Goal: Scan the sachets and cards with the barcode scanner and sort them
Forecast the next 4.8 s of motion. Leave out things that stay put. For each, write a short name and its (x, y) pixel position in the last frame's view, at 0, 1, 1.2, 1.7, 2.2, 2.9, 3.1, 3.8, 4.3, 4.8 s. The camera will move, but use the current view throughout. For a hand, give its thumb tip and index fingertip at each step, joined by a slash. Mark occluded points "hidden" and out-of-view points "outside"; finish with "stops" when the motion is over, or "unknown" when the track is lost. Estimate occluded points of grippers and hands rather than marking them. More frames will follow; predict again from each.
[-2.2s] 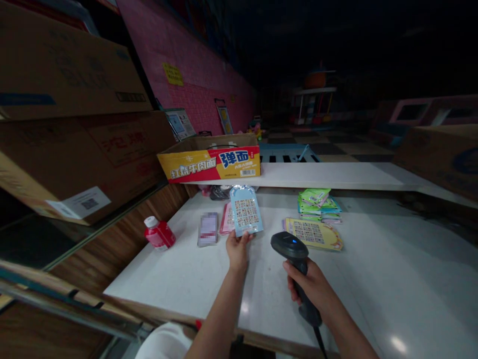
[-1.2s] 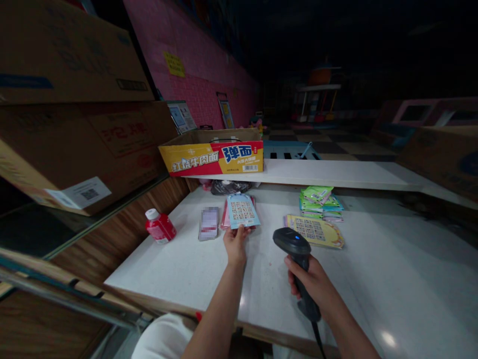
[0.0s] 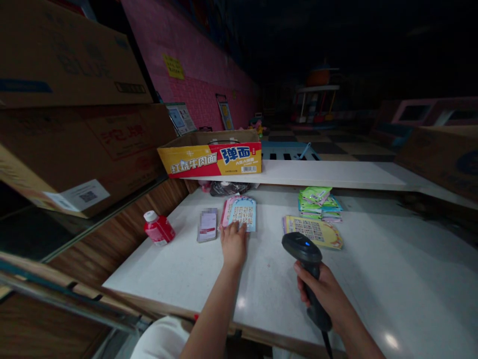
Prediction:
black barcode scanner: (310, 271) (315, 272) (319, 274) (357, 278) (359, 278) (306, 264) (300, 266) (297, 265) (285, 258) (282, 254)
blue sticker card: (242, 214) (235, 211) (235, 209) (232, 212) stops
yellow sticker card: (311, 230) (311, 230) (311, 230) (315, 228) (304, 227) (256, 206) (254, 207) stops
left hand: (246, 233)/(246, 225) (238, 227)/(243, 224) (239, 227)/(242, 223) (289, 224)/(283, 221) (282, 224)/(277, 221) (256, 227)/(250, 223) stops
right hand: (293, 264)/(297, 272) (297, 264)/(302, 273) (301, 266)/(305, 275) (338, 263)/(341, 275) (341, 264)/(341, 274) (291, 254)/(296, 261) (284, 256)/(289, 265) (280, 255)/(286, 266) (270, 246)/(277, 256) (268, 242)/(274, 258)

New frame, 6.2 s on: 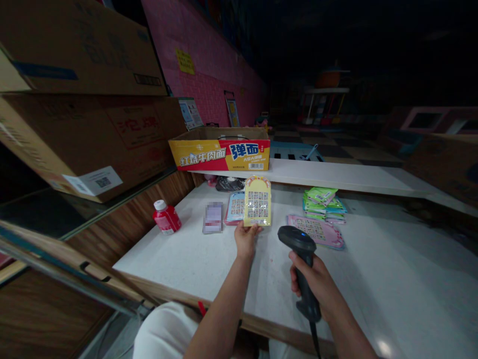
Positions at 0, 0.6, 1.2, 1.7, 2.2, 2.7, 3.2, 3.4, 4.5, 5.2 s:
black barcode scanner: (303, 264) (293, 253) (283, 244) (290, 247) (298, 242) (297, 247) (292, 254) (295, 253) (300, 246) (301, 246)
yellow sticker card: (258, 202) (257, 203) (258, 203) (257, 203) (256, 205) (255, 206) (245, 204) (246, 204) (239, 207) (243, 209)
left hand: (259, 223)/(254, 219) (258, 225)/(254, 221) (258, 225)/(254, 222) (258, 224)/(254, 222) (256, 222)/(250, 216) (261, 222)/(255, 216) (251, 218)/(249, 215) (251, 218)/(249, 214) (245, 212)/(244, 211) (249, 227)/(252, 220)
right hand: (288, 251)/(293, 266) (278, 239)/(284, 249) (269, 232)/(274, 244) (275, 233)/(281, 247) (293, 228)/(284, 232) (291, 234)/(283, 239) (283, 244)/(280, 246) (285, 244)/(282, 249) (297, 233)/(291, 240) (297, 231)/(292, 239)

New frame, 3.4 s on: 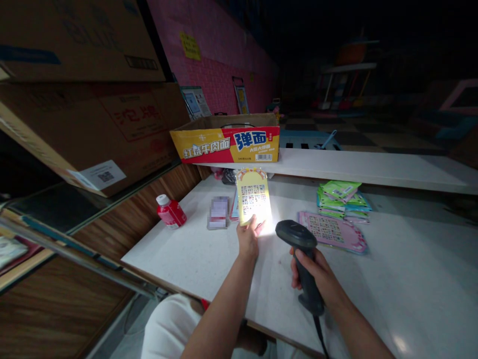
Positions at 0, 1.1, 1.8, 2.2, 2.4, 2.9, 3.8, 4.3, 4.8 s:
black barcode scanner: (305, 260) (312, 251) (313, 251) (312, 250) (313, 248) (340, 239) (342, 240) (344, 245) (305, 253)
yellow sticker card: (253, 197) (246, 201) (250, 202) (243, 200) (245, 200) (238, 202) stops
pink sticker card: (332, 230) (332, 230) (332, 230) (332, 230) (332, 230) (321, 225) (316, 223) (277, 195) (254, 199)
left hand: (257, 215)/(254, 210) (249, 208)/(249, 207) (254, 224)/(258, 217) (245, 218)/(250, 211) (247, 220)/(253, 214) (300, 220)/(295, 214) (302, 222)/(292, 210) (272, 213)/(267, 206) (260, 219)/(253, 213)
right hand: (294, 249)/(291, 253) (309, 237)/(302, 242) (309, 235)/(302, 241) (309, 234)/(302, 240) (310, 233)/(302, 240) (343, 222)/(332, 231) (347, 221)/(334, 229) (350, 231)/(328, 234) (294, 242)/(294, 242)

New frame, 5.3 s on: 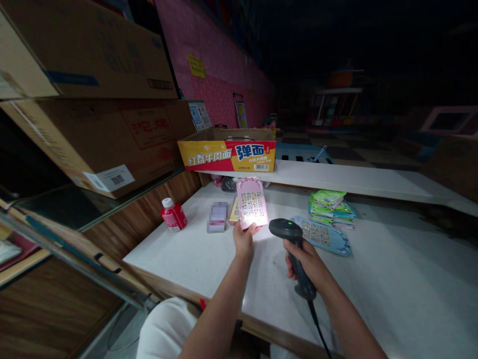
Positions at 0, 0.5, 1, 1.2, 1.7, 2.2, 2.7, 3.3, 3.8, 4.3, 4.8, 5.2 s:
black barcode scanner: (295, 252) (319, 242) (328, 245) (328, 245) (329, 245) (335, 242) (336, 241) (329, 245) (315, 254) (317, 251) stops
pink sticker card: (252, 202) (249, 203) (245, 207) (244, 207) (244, 207) (242, 206) (242, 206) (242, 206) (242, 206) (242, 206) hidden hidden
blue sticker card: (320, 235) (320, 235) (320, 235) (320, 235) (320, 235) (318, 227) (312, 229) (275, 202) (267, 202) (266, 202) (245, 206) (245, 207)
left hand: (256, 222)/(251, 216) (251, 220)/(248, 217) (243, 215)/(242, 220) (242, 215)/(240, 225) (252, 230)/(252, 217) (290, 226)/(292, 221) (297, 231)/(286, 217) (274, 222)/(268, 217) (268, 222)/(263, 219) (268, 222)/(263, 218) (246, 212)/(243, 218) (251, 230)/(252, 218)
right hand: (282, 240)/(285, 246) (314, 229)/(308, 240) (325, 230)/(318, 244) (326, 230)/(320, 248) (329, 229)/(320, 244) (335, 226)/(325, 238) (339, 225)/(327, 238) (329, 231)/(317, 239) (308, 240)/(304, 248) (312, 236)/(306, 247) (316, 234)/(311, 252) (315, 234)/(311, 255)

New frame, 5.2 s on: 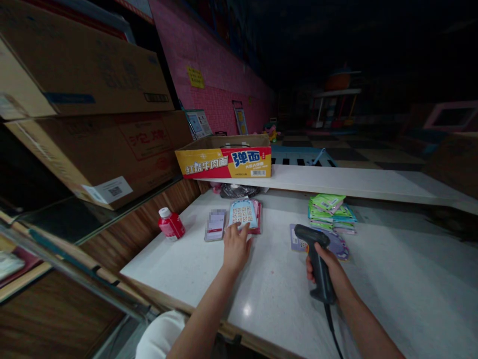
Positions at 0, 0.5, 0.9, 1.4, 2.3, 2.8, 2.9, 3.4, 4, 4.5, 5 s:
black barcode scanner: (317, 258) (320, 258) (333, 251) (331, 251) (330, 252) (330, 252) (331, 252) (317, 263) (313, 266) (319, 261) (318, 261)
purple sticker card: (323, 239) (323, 239) (317, 235) (313, 239) (306, 242) (304, 247) (303, 249) (265, 212) (262, 212) (244, 211) (245, 214)
left hand: (249, 238)/(249, 227) (253, 238)/(257, 225) (294, 233)/(292, 225) (292, 241)/(280, 226) (290, 245)/(284, 225) (289, 247)/(283, 238) (287, 246)/(281, 241) (263, 230)/(258, 229) (260, 231)/(256, 230) (239, 222)/(233, 218) (244, 231)/(248, 223)
right hand: (313, 243)/(310, 265) (315, 242)/(312, 260) (333, 234)/(324, 248) (332, 233)/(322, 250) (330, 234)/(321, 246) (331, 235)/(322, 250) (332, 235)/(322, 250) (313, 246)/(304, 252) (306, 250)/(303, 259) (313, 243)/(310, 261) (314, 244)/(309, 259)

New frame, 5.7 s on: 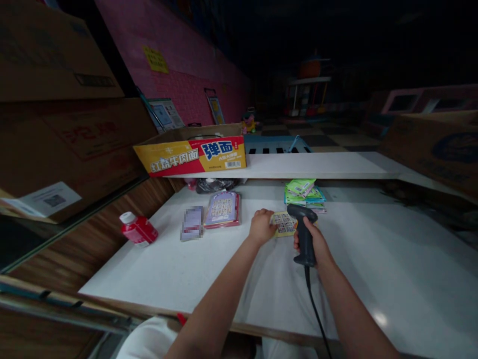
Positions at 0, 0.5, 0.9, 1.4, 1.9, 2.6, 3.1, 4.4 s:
black barcode scanner: (304, 233) (303, 231) (306, 235) (292, 249) (291, 249) (293, 246) (292, 245) (310, 230)
yellow sticker card: (286, 223) (285, 231) (267, 213) (242, 206) (239, 206) (225, 211) (227, 208) (220, 207)
left hand: (276, 227)/(274, 217) (274, 243)/(266, 224) (255, 225)/(248, 222) (237, 225)/(234, 225) (236, 225)/(233, 225) (210, 216)/(209, 214) (234, 226)/(234, 219) (261, 214)/(266, 210)
right hand: (302, 217)/(296, 233) (302, 216)/(293, 227) (304, 218)/(293, 229) (283, 234)/(280, 243) (283, 234)/(280, 245) (287, 230)/(283, 240) (286, 229)/(283, 240) (308, 213)/(303, 223)

